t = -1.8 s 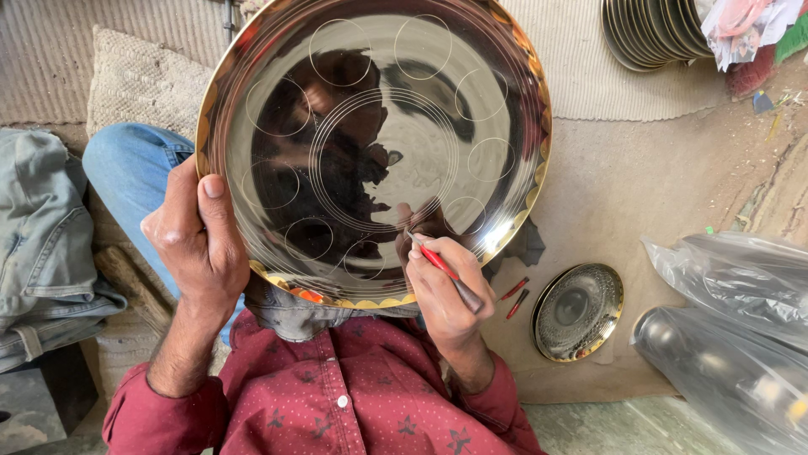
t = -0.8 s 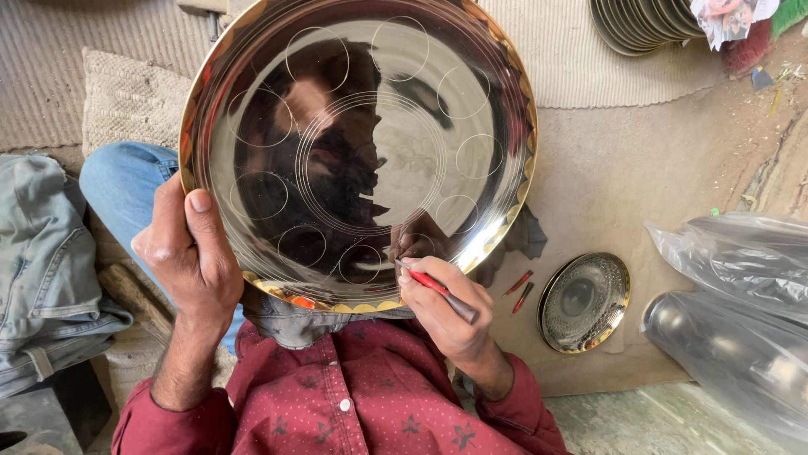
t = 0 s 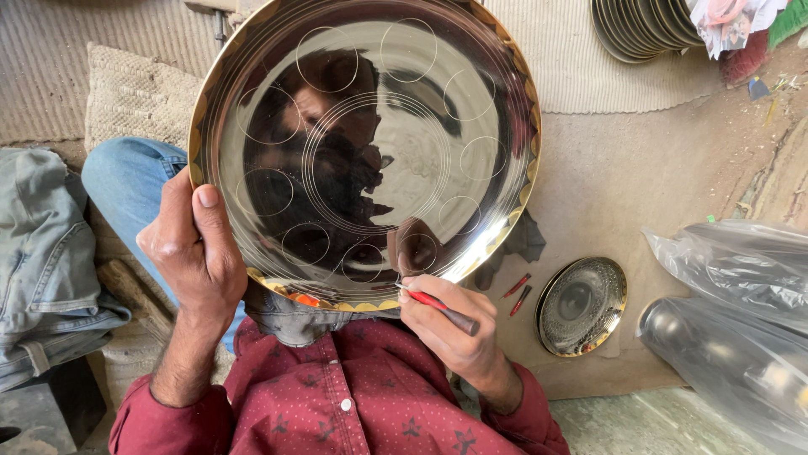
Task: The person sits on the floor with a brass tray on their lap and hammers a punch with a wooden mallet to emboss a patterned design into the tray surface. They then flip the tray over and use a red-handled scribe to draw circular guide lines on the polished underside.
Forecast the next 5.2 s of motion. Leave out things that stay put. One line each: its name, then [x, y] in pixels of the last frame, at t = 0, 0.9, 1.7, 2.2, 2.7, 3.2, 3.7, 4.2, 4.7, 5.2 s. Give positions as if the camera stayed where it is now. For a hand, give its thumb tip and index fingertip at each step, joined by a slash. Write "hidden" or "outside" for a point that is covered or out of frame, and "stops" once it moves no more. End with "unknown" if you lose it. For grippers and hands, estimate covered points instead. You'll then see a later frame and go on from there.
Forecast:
red-handled scribe: [437, 306] [450, 261] [448, 262] [441, 277] [442, 287] [443, 286] [443, 296] [444, 297] [454, 260] [455, 256]
left hand: [202, 181]/[208, 170] [211, 112]/[194, 89] [198, 179]/[193, 160] [200, 177]/[195, 159] [200, 180]/[192, 159] [200, 179]/[195, 158] [201, 180]/[196, 158] [205, 174]/[194, 151] [233, 79]/[210, 51] [202, 181]/[199, 157]
right hand: [400, 303]/[407, 298] [421, 240]/[424, 246] [417, 238]/[422, 246] [406, 262]/[411, 257] [404, 277]/[410, 275] [408, 277]/[413, 275] [406, 291]/[415, 286] [408, 299]/[414, 293] [424, 240]/[428, 244] [423, 234]/[429, 240]

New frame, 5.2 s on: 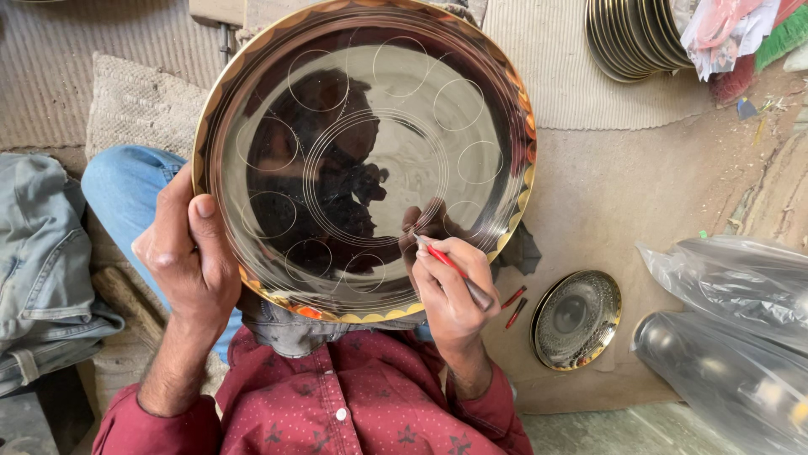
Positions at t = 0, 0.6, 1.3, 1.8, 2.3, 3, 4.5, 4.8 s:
red-handled scribe: [452, 268] [446, 274] [444, 300] [443, 297] [443, 304] [447, 300] [453, 270] [450, 275]
left hand: [202, 190]/[200, 166] [200, 189]/[196, 164] [200, 190]/[195, 165] [197, 189]/[194, 163] [200, 189]/[195, 163] [209, 165]/[200, 140] [197, 193]/[195, 167] [199, 190]/[195, 167]
right hand: [421, 245]/[427, 252] [415, 256]/[419, 256] [409, 289]/[414, 288] [409, 288]/[413, 282] [407, 293]/[416, 295] [412, 297]/[418, 294] [422, 248]/[427, 254] [418, 257]/[421, 257]

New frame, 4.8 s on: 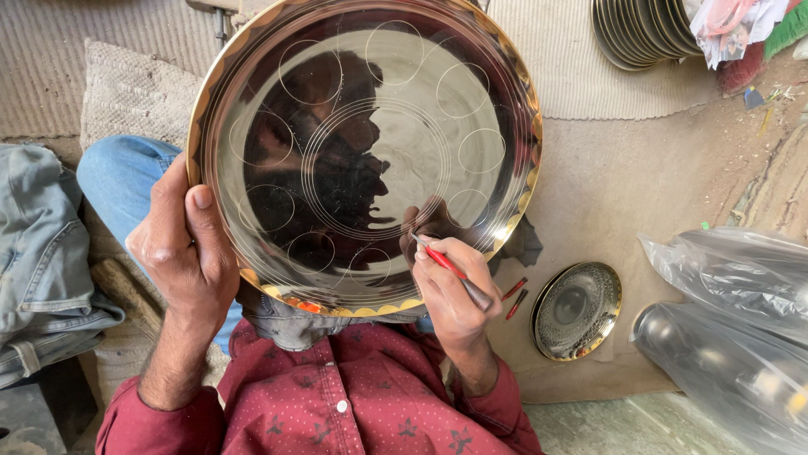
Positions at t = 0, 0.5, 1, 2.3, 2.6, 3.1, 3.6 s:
red-handled scribe: [451, 268] [449, 287] [449, 291] [448, 300] [445, 311] [463, 280] [448, 266]
left hand: [196, 182]/[191, 158] [196, 181]/[191, 153] [197, 178]/[190, 151] [198, 179]/[191, 154] [199, 179]/[195, 155] [216, 108]/[200, 68] [206, 120]/[199, 96]
right hand: [418, 249]/[422, 250] [414, 273]/[419, 271] [411, 280]/[417, 275] [411, 289]/[422, 291] [408, 309]/[415, 302] [425, 268]/[430, 268] [421, 242]/[425, 250]

